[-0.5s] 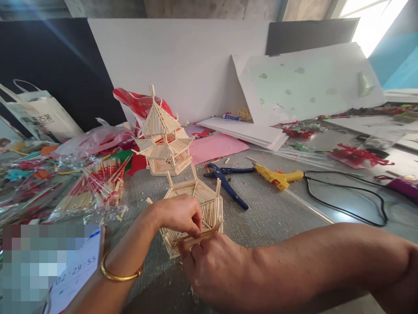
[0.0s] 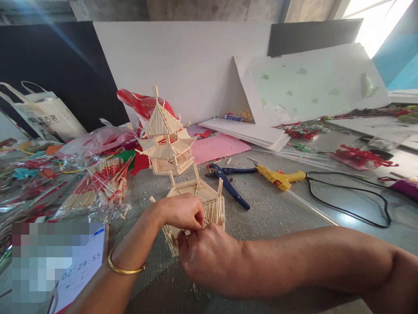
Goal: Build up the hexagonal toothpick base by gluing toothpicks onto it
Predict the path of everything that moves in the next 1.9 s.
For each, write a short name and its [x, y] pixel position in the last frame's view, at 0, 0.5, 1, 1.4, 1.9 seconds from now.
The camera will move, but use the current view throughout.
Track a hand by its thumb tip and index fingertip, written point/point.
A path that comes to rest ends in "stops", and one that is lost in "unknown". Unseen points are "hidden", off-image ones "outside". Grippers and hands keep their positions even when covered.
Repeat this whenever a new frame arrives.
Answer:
thin wooden toothpick: hidden hidden hidden [187, 203] [222, 295]
left hand: [196, 230]/[199, 237] [193, 228]/[195, 236] [199, 209]/[202, 212] [161, 157]/[159, 146] [213, 263]/[221, 270]

